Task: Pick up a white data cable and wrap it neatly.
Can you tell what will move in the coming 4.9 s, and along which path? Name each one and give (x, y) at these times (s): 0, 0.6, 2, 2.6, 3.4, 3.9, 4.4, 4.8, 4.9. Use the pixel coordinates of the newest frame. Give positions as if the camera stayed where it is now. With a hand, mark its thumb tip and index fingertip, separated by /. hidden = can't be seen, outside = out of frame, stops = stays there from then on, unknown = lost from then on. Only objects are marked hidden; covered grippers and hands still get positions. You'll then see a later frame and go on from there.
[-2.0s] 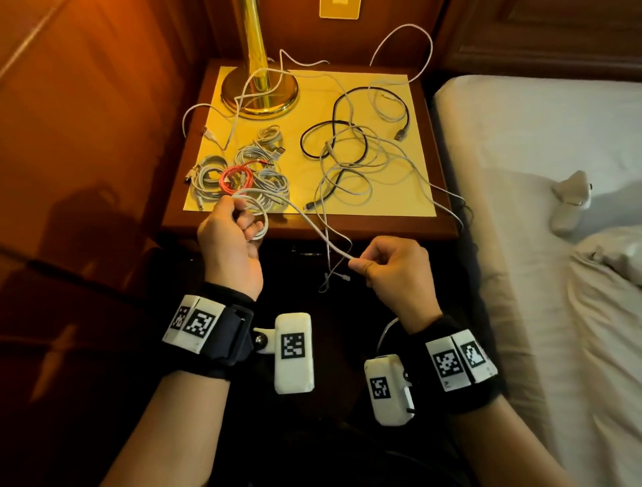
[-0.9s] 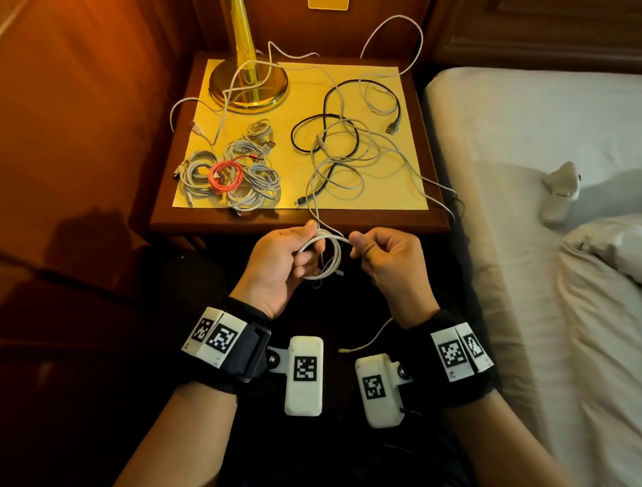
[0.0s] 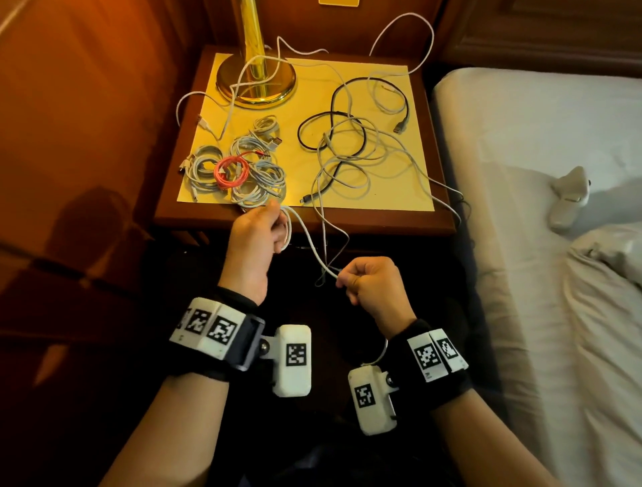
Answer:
white data cable: (289, 225) (331, 244) (334, 237) (331, 293) (351, 276) (357, 267) (351, 289) (348, 275) (346, 271)
left hand: (274, 203)/(283, 223) (328, 228)/(338, 252) (332, 220)/(336, 249) (347, 251)/(344, 278) (356, 254)/(365, 248) (350, 258)/(356, 239) (347, 274)/(357, 267) (342, 259)/(353, 252) (340, 255)/(351, 247)
right hand: (342, 273)/(340, 287) (349, 243)/(348, 253) (324, 275)/(327, 282) (332, 286)/(332, 284) (360, 257)/(362, 275) (373, 249)/(371, 269) (378, 256)/(380, 263) (363, 247)/(363, 245) (365, 241)/(358, 244)

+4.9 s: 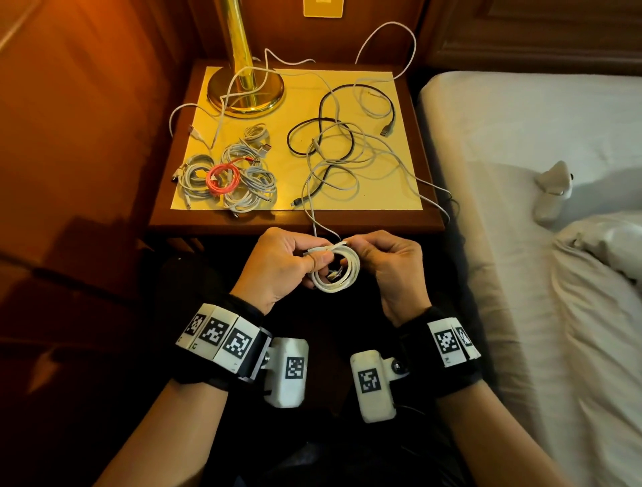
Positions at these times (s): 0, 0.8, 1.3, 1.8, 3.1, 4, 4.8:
white data cable: (335, 268) (336, 264) (338, 255) (332, 248) (318, 224) (333, 233) (342, 244)
left hand: (328, 253)/(338, 245) (334, 249)/(339, 235) (330, 243)/(335, 235) (321, 236)/(321, 230) (304, 214)/(304, 210) (325, 231)/(315, 223) (339, 249)/(332, 230)
right hand: (352, 238)/(345, 242) (338, 259)/(343, 256) (343, 245)/(339, 248) (340, 256)/(344, 254) (341, 237)/(340, 245) (339, 238)/(338, 237) (346, 244)/(339, 250)

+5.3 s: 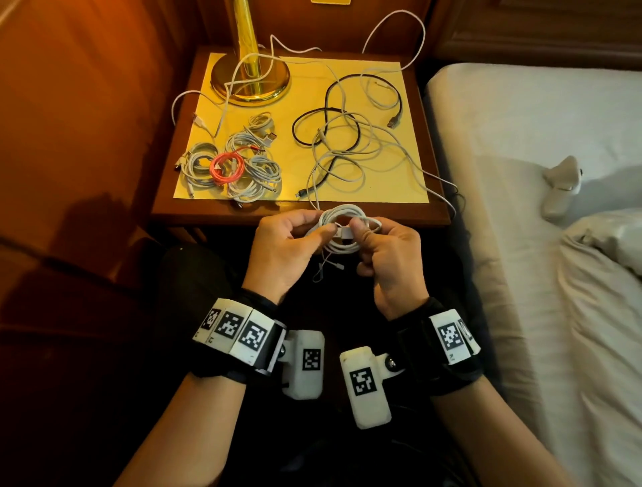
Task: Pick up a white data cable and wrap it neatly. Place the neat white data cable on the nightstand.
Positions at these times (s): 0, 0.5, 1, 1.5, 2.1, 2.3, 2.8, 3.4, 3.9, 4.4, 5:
white data cable: (343, 229) (340, 233) (342, 236) (331, 222) (324, 170) (312, 163) (291, 154) stops
white cable with green plugs: (358, 153) (358, 153) (358, 153) (358, 153) (358, 153) (358, 153) (358, 153) (358, 153) (346, 130) outside outside
left hand: (335, 225)/(331, 214) (325, 229)/(331, 230) (331, 236)/(344, 231) (316, 218)/(325, 213) (246, 148)/(225, 137) (250, 156)/(230, 145) (248, 156)/(232, 145) (248, 157)/(232, 145) (250, 158)/(233, 149) (237, 124)/(226, 113) (399, 70)/(379, 112)
right hand: (351, 222)/(346, 228) (349, 220)/(352, 224) (358, 224)/(351, 233) (341, 216)/(341, 231) (333, 164)/(335, 169) (321, 156)/(322, 162) (301, 138)/(301, 144) (328, 169)/(321, 155) (338, 125)/(343, 123) outside outside

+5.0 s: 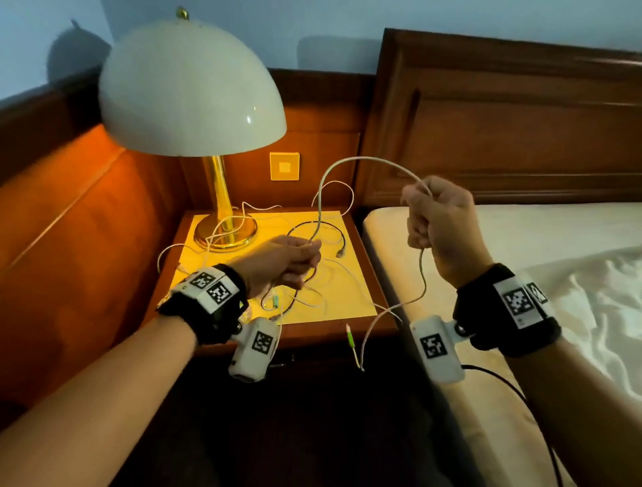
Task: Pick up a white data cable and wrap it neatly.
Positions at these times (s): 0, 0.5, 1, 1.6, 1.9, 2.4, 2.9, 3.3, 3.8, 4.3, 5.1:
white cable with green plugs: (366, 159) (336, 250) (328, 260) (309, 293) (298, 319) (300, 316) (281, 364) (292, 334) (278, 348) (282, 356) (254, 337)
left hand: (322, 243)/(315, 265) (283, 267)/(270, 277) (237, 242)/(241, 262) (250, 243)/(261, 259) (201, 282)/(212, 290) (223, 318)/(234, 323) (257, 320)/(280, 325) (277, 331)/(296, 348) (260, 330)/(263, 348) (265, 346)/(257, 353) (227, 329)/(240, 337)
right hand: (410, 190)/(408, 203) (392, 259)/(392, 277) (381, 314)/(383, 309) (329, 331)/(337, 338) (357, 331)/(366, 333) (336, 343)/(346, 348) (299, 375)/(304, 388) (322, 318)/(321, 335) (328, 335)/(325, 354) (341, 326)/(337, 343) (315, 372)/(314, 380)

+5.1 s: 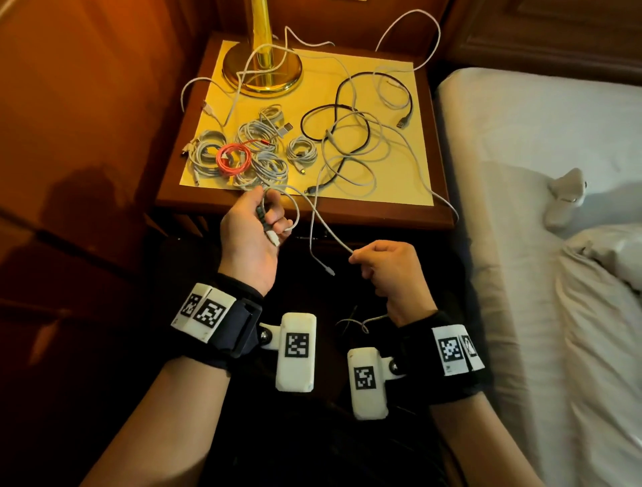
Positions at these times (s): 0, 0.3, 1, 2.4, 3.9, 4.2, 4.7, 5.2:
white cable with green plugs: (291, 204) (308, 230) (349, 259) (349, 246) (293, 234) (269, 212) (277, 206) (331, 248)
left hand: (260, 188)/(276, 200) (290, 198)/(307, 213) (339, 217)/(346, 250) (339, 217)/(341, 249) (277, 207)/(264, 231) (243, 190)/(234, 216) (248, 190)/(257, 206) (330, 227)/(339, 248)
right hand: (355, 254)/(353, 262) (317, 272)/(318, 288) (350, 227)/(370, 237) (351, 239)/(364, 269) (368, 248)/(376, 251) (368, 246)/(379, 253) (353, 254)/(355, 265) (331, 250)/(333, 264)

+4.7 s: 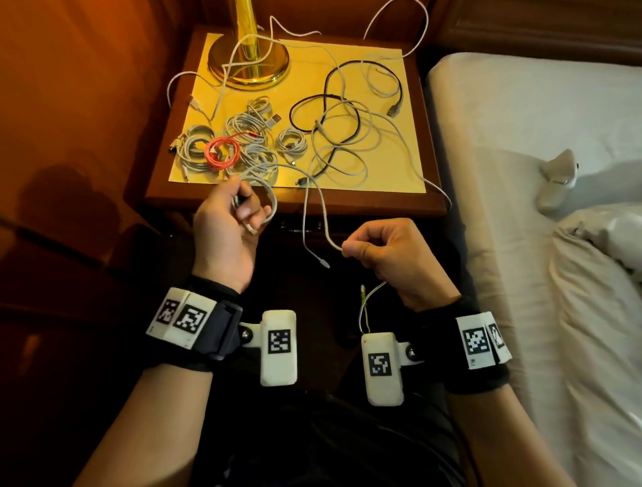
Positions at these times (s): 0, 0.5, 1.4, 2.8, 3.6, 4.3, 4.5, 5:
white cable with green plugs: (265, 197) (321, 237) (316, 241) (289, 224) (314, 237) (333, 253) (333, 250) (295, 208)
left hand: (235, 182)/(244, 197) (319, 217)/(329, 237) (309, 221)/(324, 239) (274, 200)/(269, 220) (309, 210)/(317, 235) (330, 217)/(335, 253) (327, 220)/(328, 249) (274, 191)/(286, 199)
right hand: (344, 242)/(346, 253) (320, 238)/(323, 252) (337, 203)/(336, 220) (352, 242)/(351, 245) (326, 244)/(324, 243) (343, 224)/(356, 228) (347, 225)/(356, 238) (364, 232)/(368, 243)

